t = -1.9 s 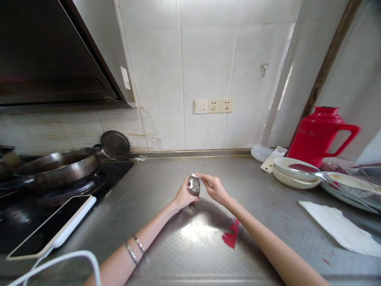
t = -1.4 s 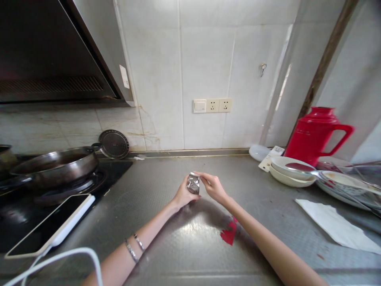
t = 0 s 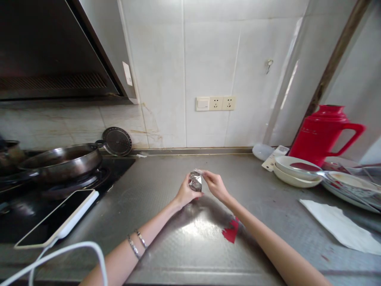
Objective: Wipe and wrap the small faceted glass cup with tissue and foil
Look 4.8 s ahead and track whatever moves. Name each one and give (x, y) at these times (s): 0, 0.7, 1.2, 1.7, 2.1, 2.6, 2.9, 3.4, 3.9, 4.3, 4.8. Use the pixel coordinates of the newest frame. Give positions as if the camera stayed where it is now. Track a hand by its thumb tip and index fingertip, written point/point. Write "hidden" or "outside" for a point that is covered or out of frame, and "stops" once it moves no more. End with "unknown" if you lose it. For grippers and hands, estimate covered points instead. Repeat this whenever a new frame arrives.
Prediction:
small folded white tissue: (199, 172) (196, 171) (194, 173) (190, 180) (189, 180) (192, 174) (195, 173) (194, 172) (198, 167) (198, 171) (199, 172)
left hand: (204, 195)/(197, 177) (201, 194)/(194, 174) (202, 196)/(197, 175) (203, 193)/(197, 177) (202, 192)/(196, 178) (204, 190)/(198, 177) (205, 190)/(198, 178) (204, 188)/(197, 178) (203, 186)/(198, 177) (204, 195)/(194, 169) (204, 195)/(196, 173)
right hand: (203, 175)/(196, 172) (202, 177)/(195, 172) (202, 178)/(194, 174) (201, 186)/(189, 183) (202, 186)/(189, 184) (204, 182)/(193, 177) (204, 180)/(195, 175) (204, 181)/(194, 176) (196, 182)/(196, 168) (198, 179)/(195, 174) (202, 176)/(196, 175)

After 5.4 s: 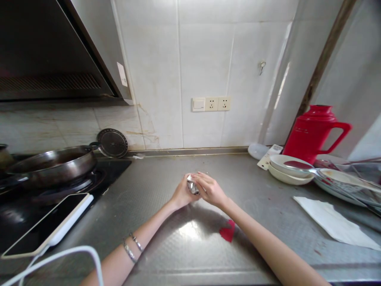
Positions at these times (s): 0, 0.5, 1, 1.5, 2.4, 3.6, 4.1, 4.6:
small folded white tissue: (190, 178) (191, 174) (195, 174) (197, 172) (188, 182) (192, 174) (195, 170) (196, 170)
right hand: (197, 184)/(188, 180) (198, 180)/(191, 176) (200, 176)/(195, 176) (201, 174)/(196, 177) (197, 188)/(188, 186) (200, 179)/(193, 176) (193, 194)/(191, 171) (194, 181)/(191, 174)

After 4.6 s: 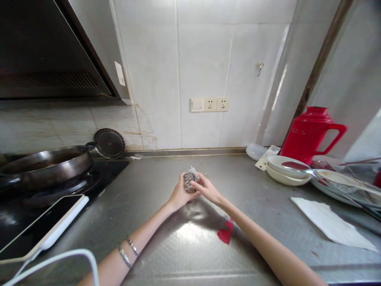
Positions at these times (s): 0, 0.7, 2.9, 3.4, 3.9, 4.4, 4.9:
small folded white tissue: (193, 172) (195, 173) (193, 175) (187, 179) (186, 183) (191, 177) (197, 172)
left hand: (201, 194)/(190, 173) (200, 198)/(191, 176) (202, 197)/(193, 177) stops
right hand: (191, 183)/(189, 175) (199, 177)/(195, 180) (199, 180)/(190, 178) (196, 185)/(187, 182) (194, 188)/(186, 186) (198, 181)/(191, 177) (199, 176)/(194, 177)

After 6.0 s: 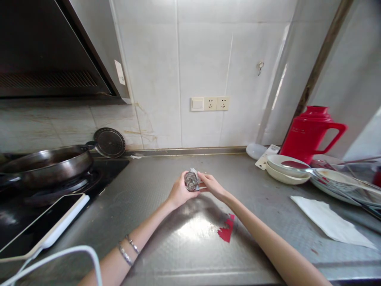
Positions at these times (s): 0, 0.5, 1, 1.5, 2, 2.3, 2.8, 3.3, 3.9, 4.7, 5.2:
small faceted glass cup: (191, 181) (193, 184) (193, 186) (193, 189) (193, 188) (195, 186) (194, 184) (192, 184) (191, 184) (188, 177) (190, 180)
small folded white tissue: (195, 172) (195, 172) (189, 176) (189, 180) (190, 178) (194, 175) (195, 173) (190, 176) (189, 176) (197, 171) (192, 170)
left hand: (199, 193)/(190, 173) (200, 198)/(192, 174) (200, 197)/(194, 176) (202, 199)/(199, 180) (201, 199)/(198, 180) (201, 200)/(195, 178) (201, 197)/(192, 176) (200, 194)/(192, 177) (200, 193)/(193, 177) (197, 185)/(190, 174) (200, 189)/(193, 177)
right hand: (196, 173)/(191, 179) (198, 173)/(195, 177) (196, 180)/(190, 178) (196, 185)/(188, 183) (195, 183)/(188, 181) (198, 175)/(194, 179) (200, 174)/(195, 177) (199, 181)/(191, 180) (198, 183)/(190, 180) (202, 172)/(198, 173) (199, 176)/(193, 173)

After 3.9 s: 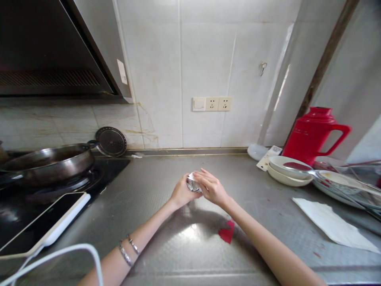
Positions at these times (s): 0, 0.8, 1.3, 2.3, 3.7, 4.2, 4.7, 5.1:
small faceted glass cup: (192, 184) (189, 177) (192, 180) (194, 182) (194, 180) (189, 178) (195, 176) (193, 179)
small folded white tissue: (190, 176) (198, 171) (193, 170) (193, 175) (198, 172) (191, 167) (196, 165) (194, 168)
left hand: (201, 194)/(194, 177) (198, 185)/(191, 175) (201, 189)/(194, 177) (201, 190)/(194, 181) (201, 187)/(196, 181) (195, 177)/(192, 176) (199, 190)/(183, 166) (199, 190)/(193, 173)
right hand: (199, 183)/(191, 180) (204, 173)/(199, 173) (201, 177)/(195, 173) (202, 181)/(193, 177) (203, 175)/(197, 174) (193, 190)/(190, 168) (194, 185)/(195, 166) (193, 183)/(191, 170)

